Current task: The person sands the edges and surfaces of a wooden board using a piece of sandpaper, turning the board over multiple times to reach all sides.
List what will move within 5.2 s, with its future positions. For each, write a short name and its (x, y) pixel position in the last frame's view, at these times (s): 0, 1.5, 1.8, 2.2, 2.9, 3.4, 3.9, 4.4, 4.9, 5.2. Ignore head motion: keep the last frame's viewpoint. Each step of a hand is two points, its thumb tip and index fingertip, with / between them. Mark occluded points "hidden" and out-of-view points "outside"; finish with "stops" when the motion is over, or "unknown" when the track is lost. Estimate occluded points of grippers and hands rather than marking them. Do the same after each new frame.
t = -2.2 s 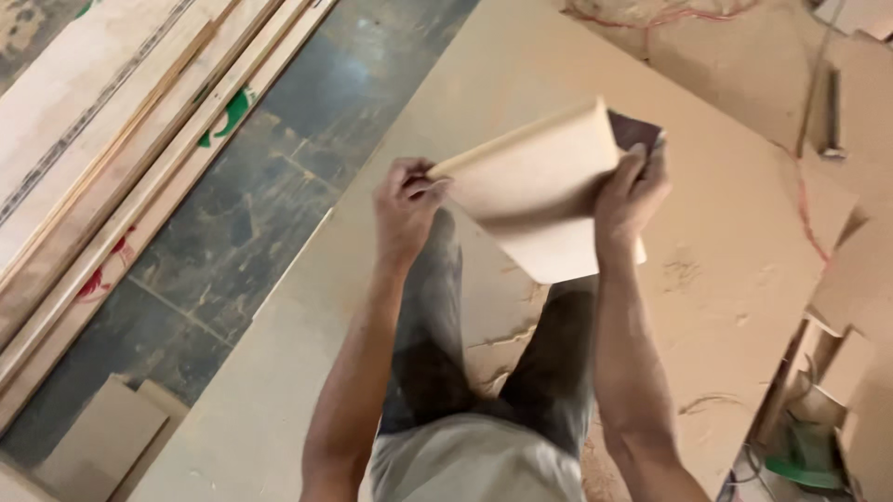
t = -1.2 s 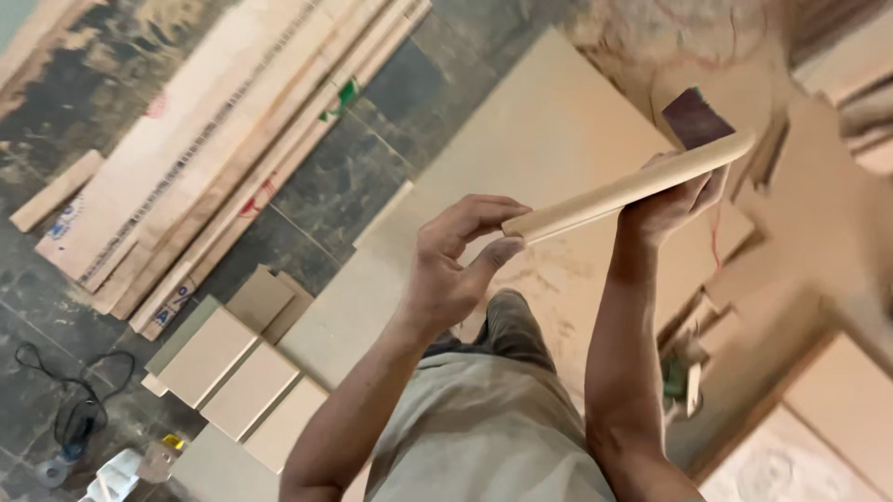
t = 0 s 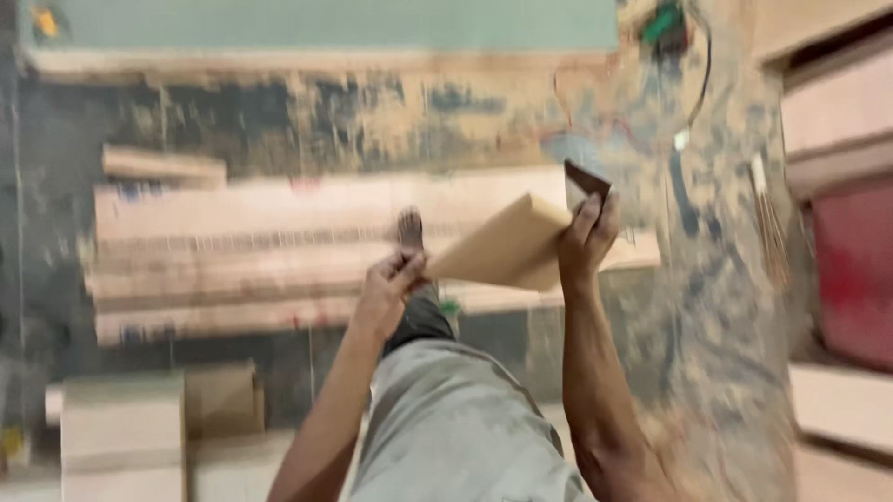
light wooden board: (509, 247) outside outside outside outside outside outside outside outside outside
dark red sandpaper piece: (587, 181) outside outside outside outside outside outside outside outside outside
left hand: (419, 248)/(426, 250) outside outside outside outside outside outside outside outside outside
right hand: (600, 185)/(588, 186) outside outside outside outside outside outside outside outside outside

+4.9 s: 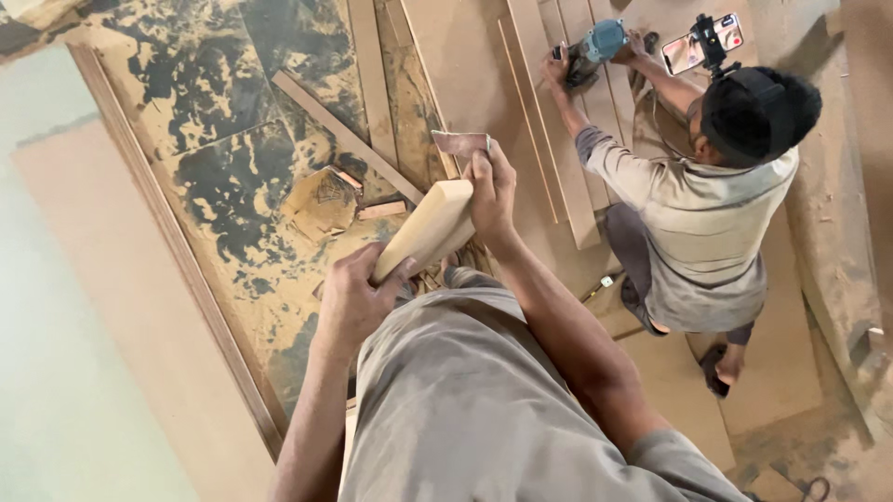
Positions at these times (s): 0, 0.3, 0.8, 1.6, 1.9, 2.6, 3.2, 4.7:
light wooden board: (433, 227) (424, 227) (421, 225) (423, 232) (427, 232) (436, 229) (434, 222) (454, 224)
dark red sandpaper piece: (460, 144) (453, 141) (449, 139) (449, 151) (452, 151) (462, 149) (460, 142) (480, 149)
left hand: (411, 262)/(394, 247) (404, 261)/(388, 247) (400, 259)/(382, 246) (403, 266)/(386, 253) (409, 264)/(391, 253) (418, 260)/(403, 249) (417, 254)/(398, 250) (431, 243)/(418, 226)
right hand: (477, 152)/(465, 154) (471, 153)/(458, 156) (468, 149)/(454, 153) (465, 158)/(450, 158) (470, 159)/(457, 164) (479, 156)/(467, 163) (478, 148)/(467, 158) (498, 154)/(486, 163)

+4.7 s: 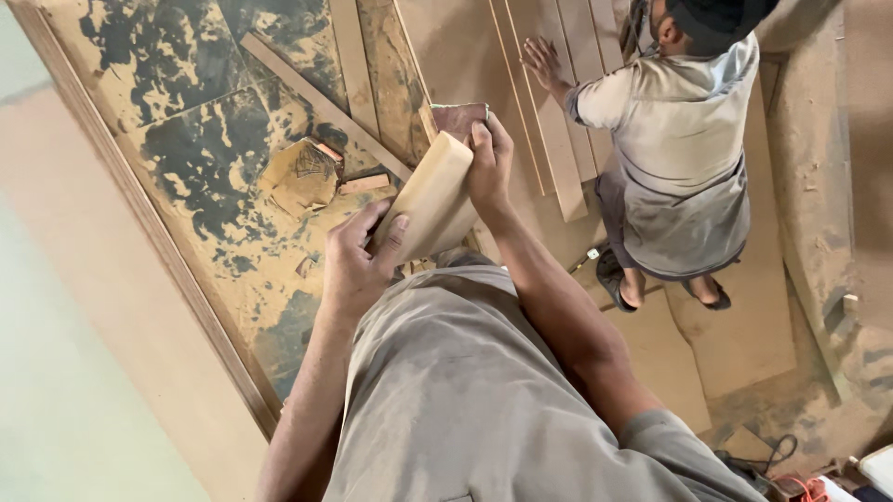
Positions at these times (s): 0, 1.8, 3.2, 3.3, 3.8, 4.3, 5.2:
light wooden board: (431, 199) (373, 193) (10, 129) outside outside outside outside
dark red sandpaper piece: (459, 119) (620, 188) outside outside outside outside outside
left hand: (405, 220)/(391, 202) (339, 244)/(323, 230) outside outside outside outside outside
right hand: (478, 124)/(465, 134) (639, 183)/(651, 165) outside outside outside outside outside

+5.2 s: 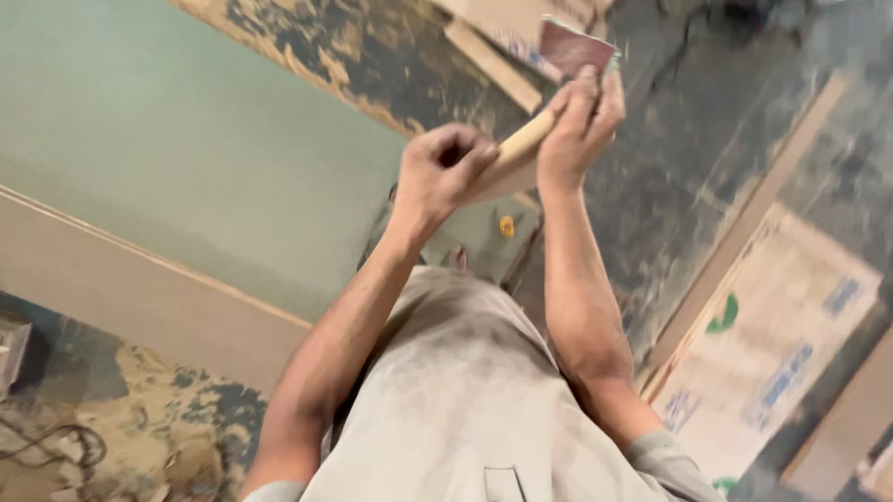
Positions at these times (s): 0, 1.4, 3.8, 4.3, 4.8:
light wooden board: (513, 156) outside hidden outside outside
dark red sandpaper piece: (576, 49) outside outside outside outside
left hand: (488, 153)/(483, 156) outside unknown
right hand: (588, 75)/(580, 67) outside outside outside outside

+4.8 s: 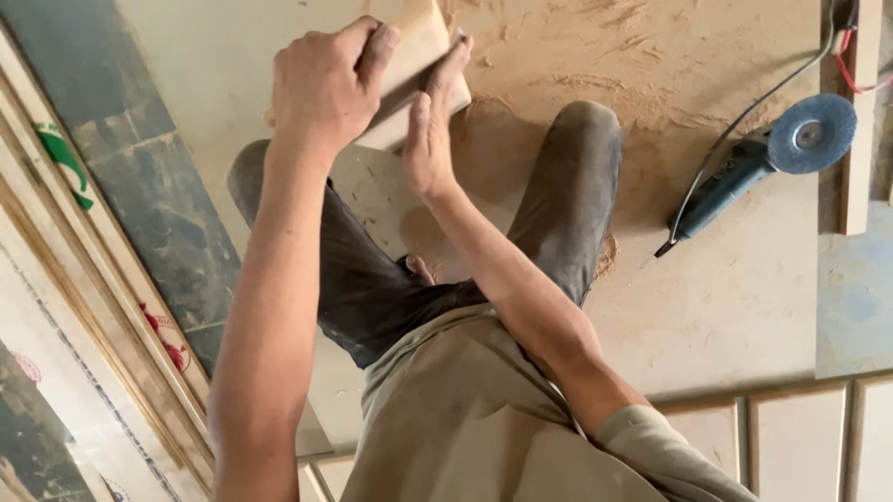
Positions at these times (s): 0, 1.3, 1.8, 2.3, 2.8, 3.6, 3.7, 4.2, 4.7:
light wooden board: (407, 77) (403, 79) (400, 82) (396, 94) (402, 81) (443, 35) (442, 15) outside outside
dark red sandpaper piece: (444, 70) hidden (441, 78) hidden hidden outside outside outside outside
left hand: (394, 25)/(378, 43) (395, 32)/(380, 41) (374, 32)/(370, 39) (399, 46)/(381, 43) (345, 95)/(326, 82) (372, 16)/(371, 4) outside outside outside
right hand: (422, 94)/(457, 37) (442, 75)/(454, 26) (426, 91)/(456, 42) (432, 72)/(455, 25) (473, 49)/(470, 26) (476, 3)/outside outside outside outside

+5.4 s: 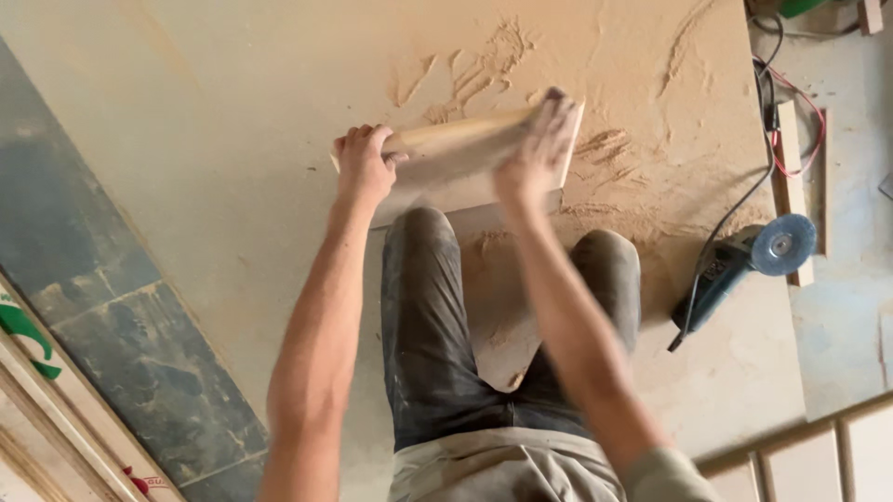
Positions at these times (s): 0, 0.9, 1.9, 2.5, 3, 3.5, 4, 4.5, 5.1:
dark red sandpaper piece: (553, 100) (542, 103) (548, 94) (568, 92) (526, 109) (591, 99) (481, 119) (567, 78) (568, 77)
left hand: (403, 158)/(389, 133) (400, 161)/(387, 140) (394, 173)/(386, 149) (398, 180)/(387, 162) (399, 178)/(389, 159) (399, 183)/(389, 163) (383, 174)/(381, 147) (387, 167)/(376, 150) (378, 165)/(372, 138)
right hand: (521, 161)/(541, 98) (528, 152)/(545, 98) (520, 144)/(522, 94) (548, 150)/(574, 87) (508, 169)/(530, 100) (559, 154)/(594, 92) (491, 164)/(506, 105) (538, 137)/(567, 74) (544, 124)/(574, 65)

